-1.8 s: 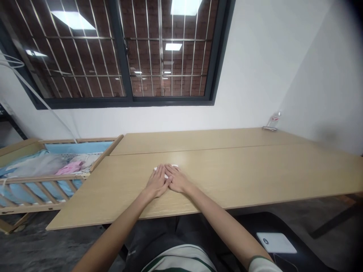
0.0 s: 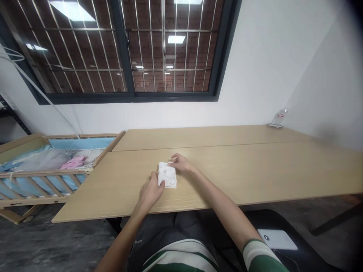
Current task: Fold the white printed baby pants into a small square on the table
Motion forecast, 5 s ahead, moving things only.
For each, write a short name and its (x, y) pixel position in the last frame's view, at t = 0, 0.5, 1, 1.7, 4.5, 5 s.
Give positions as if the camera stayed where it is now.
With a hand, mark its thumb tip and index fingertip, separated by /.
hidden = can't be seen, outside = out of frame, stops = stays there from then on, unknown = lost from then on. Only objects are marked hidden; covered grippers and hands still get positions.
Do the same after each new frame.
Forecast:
white printed baby pants: (167, 175) (167, 174) (166, 176) (166, 176) (91, 265) (63, 264)
left hand: (162, 180)/(158, 173) (178, 192)/(170, 179) (181, 195)/(172, 182) (181, 196)/(172, 182) unknown
right hand: (168, 164)/(171, 158) (162, 165)/(157, 158) (164, 176)/(158, 169) (164, 171)/(159, 163) (118, 253)/(122, 233) (109, 243)/(103, 240)

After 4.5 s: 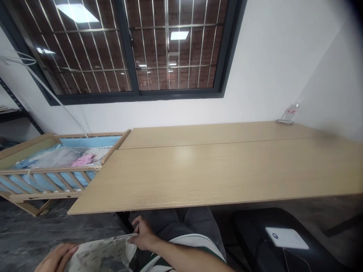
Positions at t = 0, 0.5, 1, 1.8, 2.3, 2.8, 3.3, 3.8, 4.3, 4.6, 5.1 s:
white printed baby pants: (103, 255) (79, 253) (137, 191) (174, 185) (174, 178) (172, 173) (172, 174) (165, 174) (161, 180) (160, 181) (159, 172)
right hand: (127, 246)/(131, 227) (120, 236)/(114, 233) (177, 166)/(171, 159) (188, 162)/(183, 158) (184, 156)/(181, 152) (183, 150)/(185, 146) (186, 151)/(185, 151) (171, 141)/(173, 138) (158, 151)/(157, 147) (156, 150)/(156, 148) (145, 207)/(133, 197)

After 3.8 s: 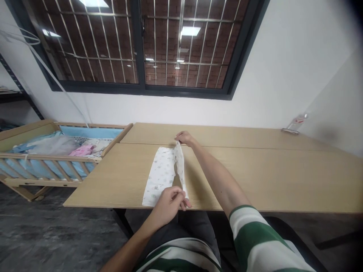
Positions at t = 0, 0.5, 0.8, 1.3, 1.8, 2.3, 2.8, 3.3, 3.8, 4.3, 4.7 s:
white printed baby pants: (166, 174) (161, 179) (161, 180) (161, 172) (160, 178) (162, 177) (171, 178) (172, 179) (177, 181) (175, 171) (174, 171)
left hand: (186, 191)/(184, 200) (149, 198)/(146, 213) (141, 203)/(138, 213) (164, 223)/(163, 206) (168, 222)/(167, 202) (167, 221)/(169, 202) (165, 210)/(170, 203) (155, 210)/(165, 207) (163, 196)/(166, 196) (169, 152)/(167, 155) (183, 188)/(174, 177)
right hand: (175, 140)/(177, 137) (160, 149)/(160, 145) (158, 148)/(158, 146) (144, 207)/(132, 195) (155, 169)/(152, 160) (161, 157)/(159, 150) (174, 161)/(170, 155) (185, 211)/(175, 205) (193, 198)/(188, 189) (181, 157)/(181, 157) (170, 168)/(166, 157)

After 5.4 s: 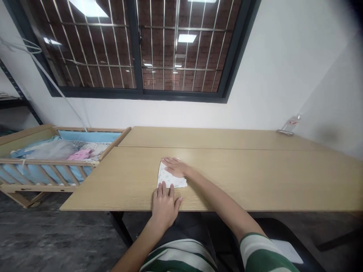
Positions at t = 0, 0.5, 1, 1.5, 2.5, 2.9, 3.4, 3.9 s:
white printed baby pants: (171, 175) (171, 173) (172, 172) (172, 169) (172, 169) (172, 169) (171, 162) (170, 173)
left hand: (179, 196)/(172, 184) (162, 186)/(164, 185) (165, 185)/(166, 179) (162, 168)/(160, 170) (173, 174)/(166, 162) (174, 179)/(170, 164) (163, 166)/(164, 165) (166, 177)/(161, 172)
right hand: (164, 168)/(161, 160) (174, 169)/(171, 165) (180, 177)/(177, 176) (179, 165)/(183, 161) (175, 172)/(177, 160) (178, 178)/(175, 162) (179, 158)/(177, 152) (171, 162)/(172, 157)

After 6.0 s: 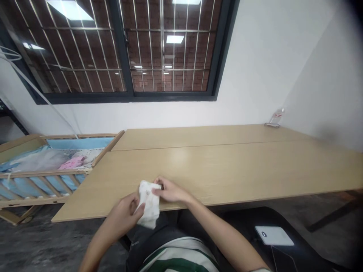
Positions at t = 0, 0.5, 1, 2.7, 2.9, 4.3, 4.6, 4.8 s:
white printed baby pants: (148, 203) (107, 259) (114, 252) (86, 229) (124, 199) (168, 174) (167, 172) (166, 175)
right hand: (152, 190)/(154, 186) (107, 242)/(114, 233) (119, 234)/(119, 235) (137, 204)/(133, 196) (166, 170)/(169, 160) (178, 155)/(175, 153) (178, 151)/(179, 147) (178, 150)/(179, 150)

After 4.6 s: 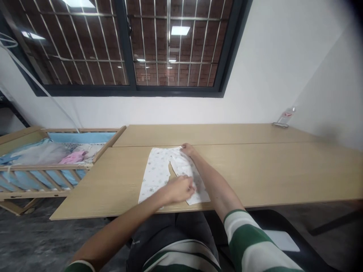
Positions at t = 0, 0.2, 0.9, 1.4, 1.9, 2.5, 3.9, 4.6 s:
white printed baby pants: (169, 171) (169, 175) (169, 174) (159, 174) (156, 180) (155, 174) (156, 180) (162, 174)
left hand: (193, 186)/(190, 186) (209, 204)/(203, 198) (208, 199)/(204, 200) (168, 193)/(170, 202) (144, 201)/(145, 211) (164, 222)/(160, 204) (138, 217)/(150, 211) (152, 158)/(154, 158)
right hand: (182, 150)/(183, 146) (182, 149)/(183, 149) (184, 150)/(184, 151) (165, 141)/(167, 142) (153, 149)/(153, 147) (139, 203)/(127, 191) (166, 215)/(160, 209) (167, 161)/(168, 156)

